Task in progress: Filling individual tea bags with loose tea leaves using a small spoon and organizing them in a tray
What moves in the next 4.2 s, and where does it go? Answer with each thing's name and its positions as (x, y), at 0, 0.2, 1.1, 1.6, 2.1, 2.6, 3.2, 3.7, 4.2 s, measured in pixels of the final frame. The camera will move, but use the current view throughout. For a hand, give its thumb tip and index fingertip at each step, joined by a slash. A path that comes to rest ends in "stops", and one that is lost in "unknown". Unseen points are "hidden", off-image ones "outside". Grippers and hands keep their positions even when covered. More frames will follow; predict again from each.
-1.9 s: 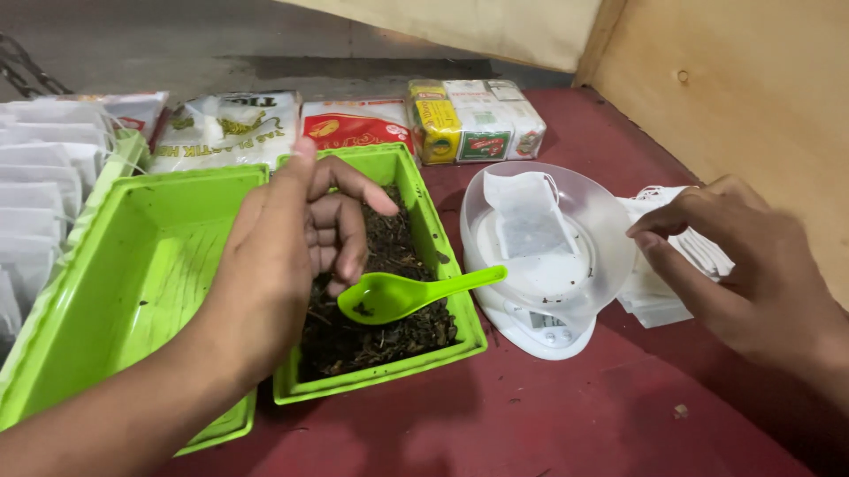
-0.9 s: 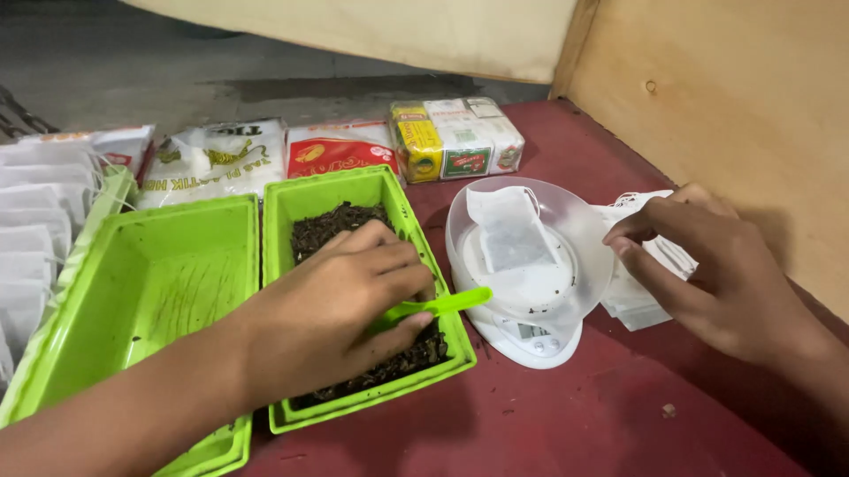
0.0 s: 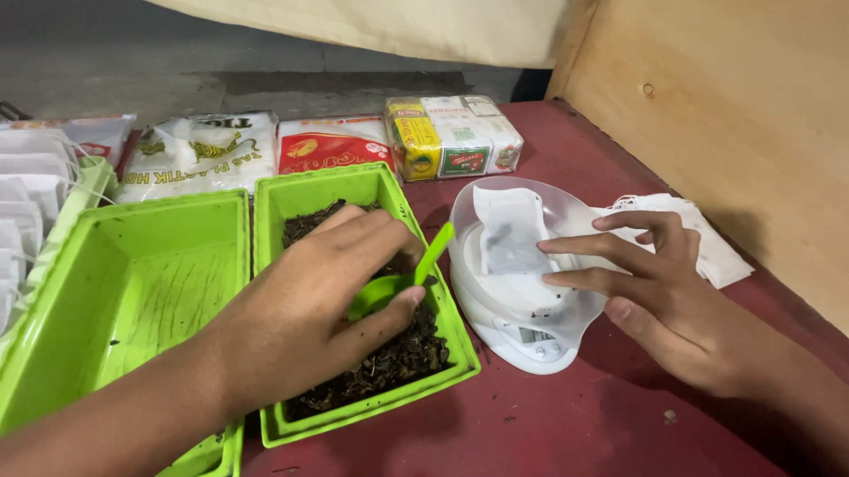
green plastic spoon: (409, 281) (407, 274) (399, 264) (398, 252) (397, 255) (398, 264) (410, 280) (408, 303) (408, 303)
filled white tea bag: (512, 232) (510, 239) (519, 244) (517, 243) (517, 244) (521, 245) (521, 245) (521, 245) (528, 252)
left hand: (426, 296)/(412, 277) (419, 291)/(407, 266) (420, 280)/(429, 239) (407, 268)/(429, 226) (413, 274)/(395, 252) (417, 282)/(402, 258) (422, 295)/(417, 261) (441, 249)/(435, 215) (511, 222)/(517, 200)
right hand: (609, 297)/(546, 285) (613, 296)/(551, 285) (614, 305)/(559, 293) (613, 309)/(539, 284) (606, 314)/(537, 283) (610, 315)/(556, 254) (612, 307)/(556, 262) (622, 306)/(563, 262) (631, 288)/(576, 262)

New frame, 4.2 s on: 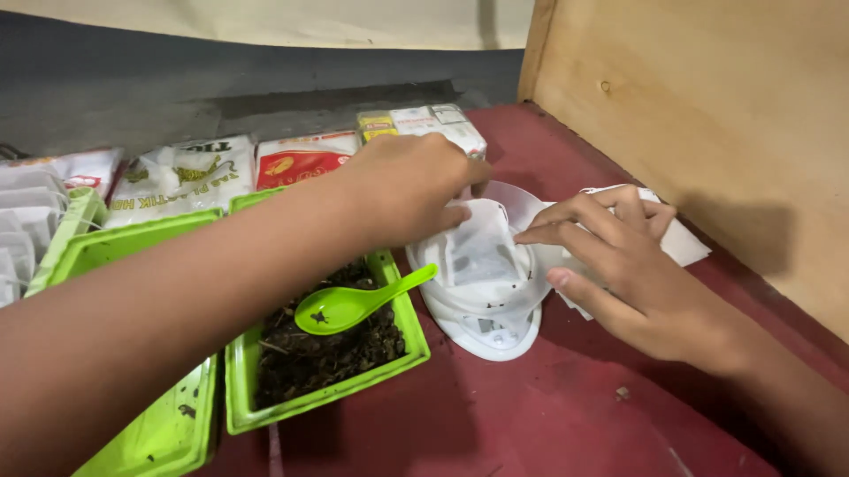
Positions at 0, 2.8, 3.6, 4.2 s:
filled white tea bag: (478, 244) outside outside outside
left hand: (457, 217)/(463, 197) outside outside outside
right hand: (552, 268)/(511, 249) (478, 323)/(449, 312) outside outside

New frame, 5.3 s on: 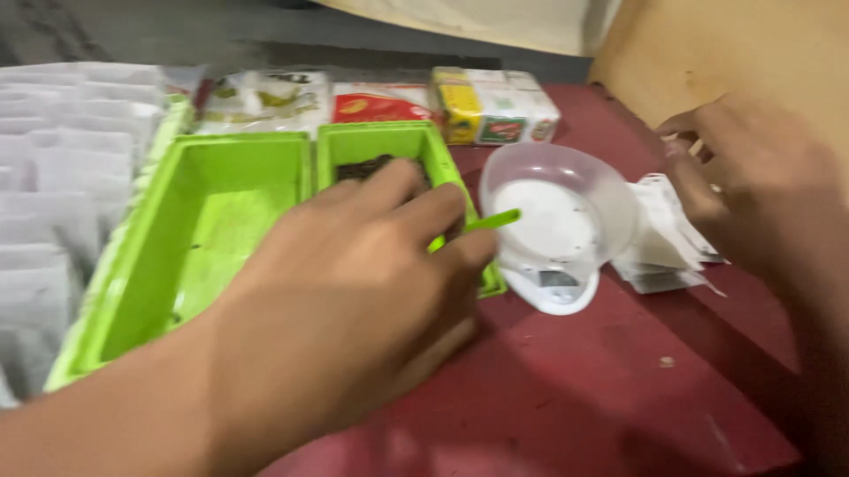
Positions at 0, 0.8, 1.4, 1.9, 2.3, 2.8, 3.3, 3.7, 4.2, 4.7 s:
green plastic spoon: (475, 227) (475, 227) (475, 227) (475, 227) (416, 190) (386, 150) (394, 175) (395, 190) (406, 195) (410, 155)
white drawstring tea bag: hidden (697, 187) (608, 62) (355, 206) (325, 212) (336, 236) (315, 220) (298, 207) (306, 229) (308, 223)
left hand: (475, 292)/(454, 272) (655, 198)/(663, 182) (593, 67)/(567, 43) (348, 162)/(325, 157) (302, 157)/(297, 177) (317, 190)/(314, 193) (296, 176)/(277, 190) (268, 154)/(298, 164) (289, 176)/(307, 175) (297, 178)/(300, 182)
right hand: (674, 154)/(668, 139) (682, 197)/(678, 194) (751, 127)/(736, 111) (482, 245)/(463, 176) (473, 159)/(484, 155) (458, 137)/(432, 143) (460, 157)/(395, 178) (446, 165)/(399, 191) (443, 175)/(406, 198) (425, 132)/(405, 146)

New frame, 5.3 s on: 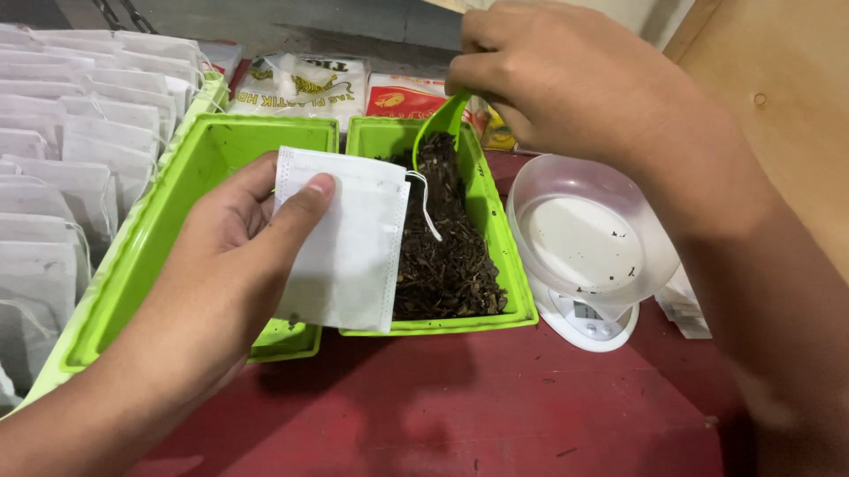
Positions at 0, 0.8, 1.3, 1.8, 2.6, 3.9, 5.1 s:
green plastic spoon: (443, 123) (456, 191) (458, 197) (462, 175) (467, 154) (457, 196) (514, 130)
white drawstring tea bag: (340, 241) (345, 246) (349, 240) (362, 252) (364, 253) (335, 235) (381, 213)
left hand: (326, 183)/(358, 176) (322, 188)/(357, 173) (331, 191)/(362, 180) (370, 224)/(352, 213) (371, 228)/(349, 216) (332, 184)/(329, 202) (393, 181)/(394, 177)
right hand: (492, 100)/(487, 95) (492, 164)/(451, 179) (466, 174)/(450, 187) (485, 145)/(464, 157) (506, 112)/(484, 122) (471, 163)/(459, 175) (551, 72)/(527, 82)

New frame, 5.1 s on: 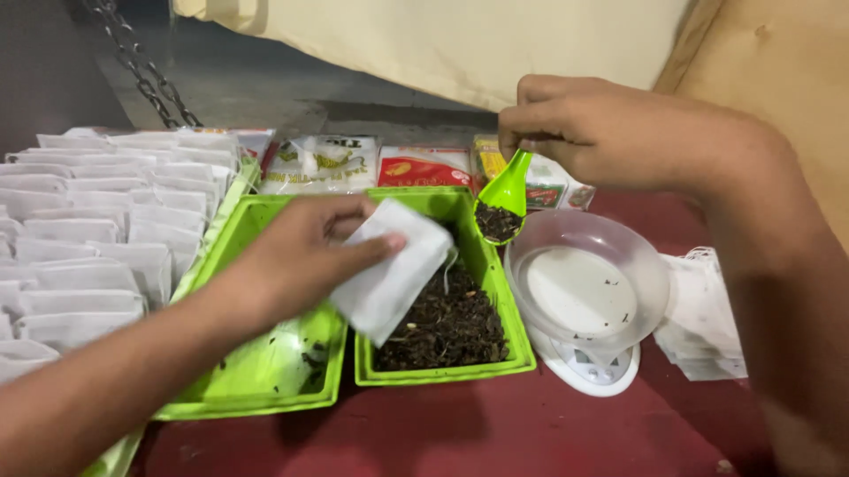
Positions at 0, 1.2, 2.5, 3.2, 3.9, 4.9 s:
green plastic spoon: (505, 192) (465, 188) (449, 175) (450, 175) (461, 173) (445, 187)
white drawstring tea bag: (391, 269) (403, 264) (402, 253) (407, 258) stops
left hand: (401, 242)/(402, 237) (417, 240)/(426, 242) (417, 238)/(419, 237) (418, 239)/(429, 238) (414, 235)/(405, 241) (427, 248)/(424, 229)
right hand: (530, 148)/(512, 155) (491, 149)/(472, 157) (480, 148)/(483, 139) (473, 148)/(490, 142) (485, 135)/(496, 131) (462, 151)/(468, 144)

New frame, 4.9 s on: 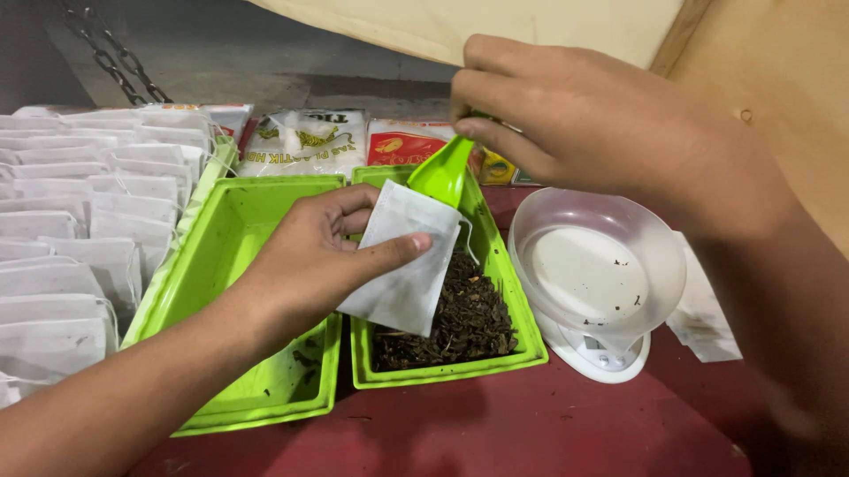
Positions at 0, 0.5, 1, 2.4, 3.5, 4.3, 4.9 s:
green plastic spoon: (443, 172) (401, 150) (452, 107) (436, 200) (453, 242) (434, 188) (459, 244)
white drawstring tea bag: (402, 258) (392, 232) (367, 229) (366, 216) stops
left hand: (426, 242)/(422, 220) (406, 210)/(411, 187) (388, 200)/(380, 194) (377, 188)/(393, 176) (372, 182)/(387, 175) (369, 177)/(381, 184) (369, 182)/(383, 182)
right hand: (462, 131)/(467, 122) (460, 67)/(475, 107) (519, 47)/(530, 73) (482, 177)/(497, 182) (502, 220)/(496, 231) (506, 195)/(482, 195) (491, 229)/(491, 240)

